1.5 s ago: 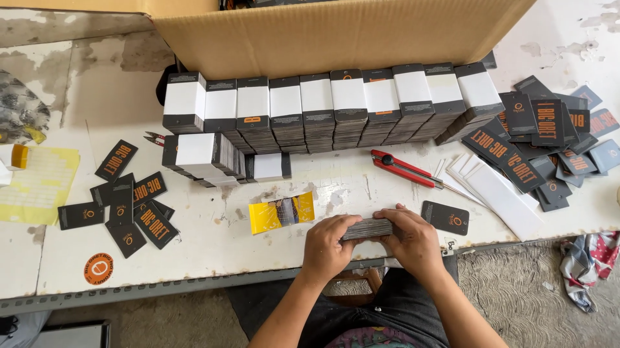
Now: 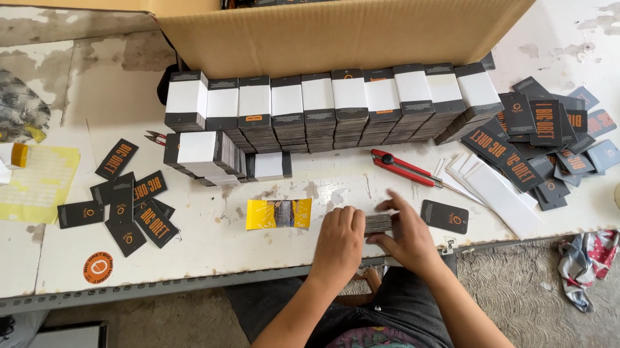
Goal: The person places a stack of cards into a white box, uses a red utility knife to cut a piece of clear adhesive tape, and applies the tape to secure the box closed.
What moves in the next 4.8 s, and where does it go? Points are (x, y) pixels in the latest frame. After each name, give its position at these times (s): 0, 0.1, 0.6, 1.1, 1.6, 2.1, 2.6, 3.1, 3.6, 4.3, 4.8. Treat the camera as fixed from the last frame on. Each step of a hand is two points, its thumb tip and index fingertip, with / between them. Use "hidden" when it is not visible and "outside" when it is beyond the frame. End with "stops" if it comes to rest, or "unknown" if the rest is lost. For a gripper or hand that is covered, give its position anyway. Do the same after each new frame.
stack of black cards: (371, 224) (372, 224) (370, 225) (365, 223) (359, 223) (366, 221) (362, 225) (363, 226) (357, 242) (349, 243) (346, 232)
white and yellow box sleeve: (279, 214) (279, 214) (279, 214) (279, 214) (279, 214) (279, 214) (279, 214) (283, 212) (338, 245) (346, 245) (345, 234)
left hand: (353, 228)/(359, 222) (354, 228)/(360, 223) (351, 229)/(360, 218) (346, 231)/(360, 216) (352, 231)/(341, 193) (360, 216)/(368, 202) (352, 238)/(351, 216) (260, 218)/(251, 217) (322, 220)/(324, 217) (336, 237)/(337, 235) (335, 238)/(340, 235)
right hand: (370, 239)/(389, 191) (371, 260)/(408, 185) (399, 234)/(387, 197) (375, 222)/(367, 212) (376, 219)/(366, 212) (375, 222)/(365, 207) (379, 233)/(372, 213) (371, 230)/(371, 213) (365, 249)/(363, 229) (353, 252)/(359, 229) (354, 246)/(354, 207)

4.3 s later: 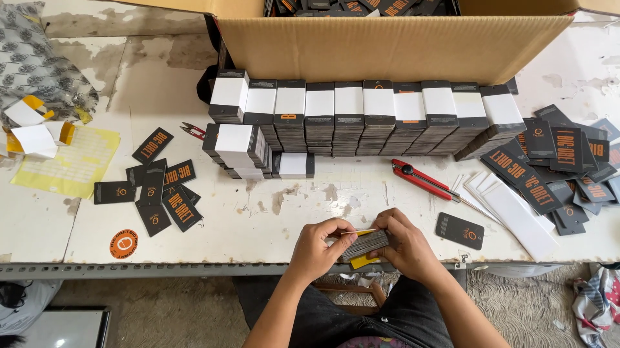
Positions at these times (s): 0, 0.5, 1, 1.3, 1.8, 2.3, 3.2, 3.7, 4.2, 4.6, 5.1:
stack of black cards: (365, 244) (363, 233) (359, 233) (358, 234) (355, 232) (357, 236) stops
white and yellow box sleeve: (362, 246) (362, 234) (361, 234) (360, 234) (356, 232) (357, 233) (355, 238) (356, 237) stops
left hand: (354, 235)/(355, 233) (353, 236)/(359, 234) (352, 242)/(360, 235) (361, 250)/(357, 239) (353, 240)/(353, 216) (356, 238)/(356, 224) (359, 236)/(357, 217) (364, 246)/(354, 224) (353, 238)/(356, 225) stops
right hand: (368, 254)/(376, 233) (369, 248)/(372, 211) (378, 238)/(363, 215) (379, 240)/(364, 217) (368, 247)/(369, 214) (369, 244)/(371, 206) (364, 244)/(369, 242) (370, 236)/(374, 242) (369, 234)/(374, 242) (366, 229)/(377, 234) (362, 248)/(359, 229)

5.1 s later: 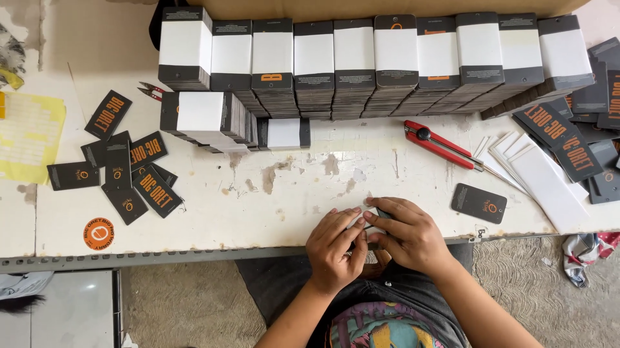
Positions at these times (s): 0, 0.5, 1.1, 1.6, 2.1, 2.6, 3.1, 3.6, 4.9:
red utility knife: (442, 146) (442, 146) (442, 146) (442, 146) (503, 142) (509, 143) stops
left hand: (361, 230)/(366, 218) (369, 234)/(362, 234) (374, 247)/(366, 232) stops
right hand: (369, 237)/(365, 215) (372, 225)/(369, 218) (373, 221)/(371, 218) (440, 156)/(459, 133) (506, 152)/(521, 145) (413, 136)/(410, 136) (410, 137)/(410, 138) (414, 143)/(410, 134) (414, 138)/(410, 141)

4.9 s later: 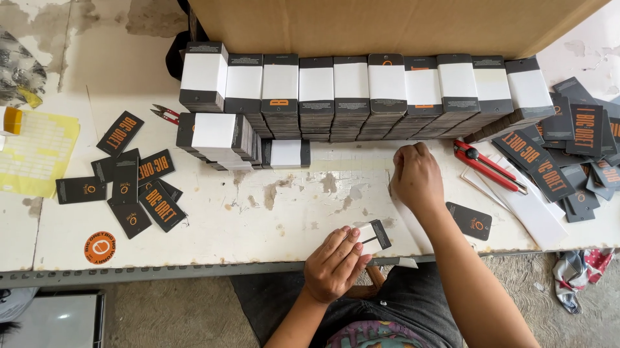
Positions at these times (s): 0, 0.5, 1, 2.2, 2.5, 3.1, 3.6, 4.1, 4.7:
piece of clear tape: (391, 164) (392, 170) (373, 243) (361, 242) (362, 243) (363, 244) (363, 247) (363, 243) (362, 249)
left hand: (369, 256)/(362, 245) (370, 255)/(361, 246) (363, 253)/(358, 249) (354, 246)/(349, 242) (353, 247)/(343, 244) (353, 247)/(339, 245) (352, 246)/(342, 243) (351, 246)/(343, 241) (351, 245)/(347, 248)
right hand: (403, 161)/(400, 163) (407, 168)/(399, 171) (373, 251)/(381, 247) (366, 244)/(371, 240) (364, 242)/(375, 228) (365, 245)/(364, 220) (366, 229)/(365, 218) (356, 248)/(362, 221) (375, 230)/(364, 221)

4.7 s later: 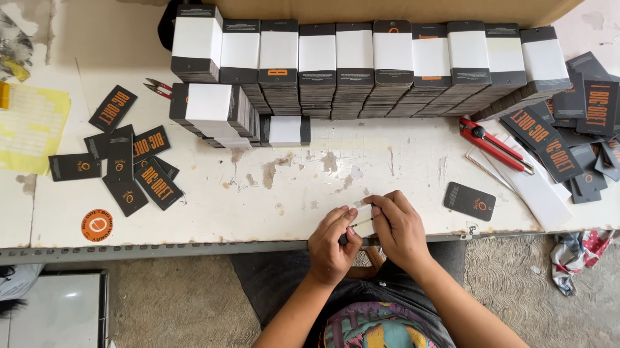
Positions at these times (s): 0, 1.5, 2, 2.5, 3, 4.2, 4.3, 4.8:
stack of black cards: (362, 225) (362, 224) (363, 225) (362, 224) (362, 221) (374, 203) stops
white and yellow box sleeve: (363, 223) (364, 221) (364, 224) (363, 223) (360, 221) (374, 202) stops
red utility knife: (495, 145) (495, 145) (495, 145) (495, 145) (495, 145) (495, 148) (497, 150) (426, 189)
left hand: (352, 224)/(349, 226) (353, 225)/(348, 229) (353, 225)/(349, 228) (353, 226)/(348, 229) (360, 232)/(340, 200) (382, 214)/(369, 193) (387, 225)/(369, 190) (380, 217)/(370, 194)
right hand: (377, 209)/(366, 200) (360, 223)/(365, 204) (373, 214)/(367, 206) (373, 210)/(369, 203) (369, 227)/(364, 199) (498, 163)/(510, 146) (498, 164)/(514, 150) (433, 215)/(428, 192)

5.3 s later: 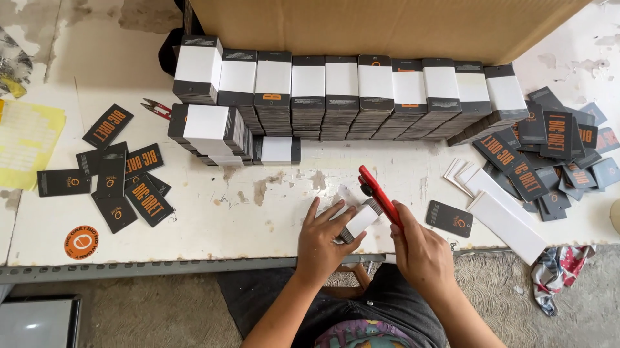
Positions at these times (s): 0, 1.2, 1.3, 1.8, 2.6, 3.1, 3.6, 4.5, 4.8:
white and yellow box sleeve: (361, 220) (362, 219) (362, 217) (363, 218) (350, 215) (347, 219) (347, 221) (351, 217) (358, 210)
red utility knife: (384, 200) (345, 223) (348, 222) (420, 201) (380, 195) (368, 202) (352, 212) (385, 201) (399, 200)
left hand: (365, 232)/(357, 209) (354, 240)/(341, 235) (355, 240)/(342, 223) (386, 241)/(360, 196) (363, 225)/(353, 202) (364, 227)/(352, 203) (359, 226)/(351, 211) (359, 225)/(356, 201) (354, 224)/(346, 191)
right hand: (396, 230)/(399, 206) (363, 252)/(361, 228) (365, 251)/(365, 227) (426, 229)/(420, 210) (395, 230)/(396, 202) (385, 233)/(385, 208) (370, 242)/(370, 213) (400, 235)/(402, 208) (412, 234)/(414, 208)

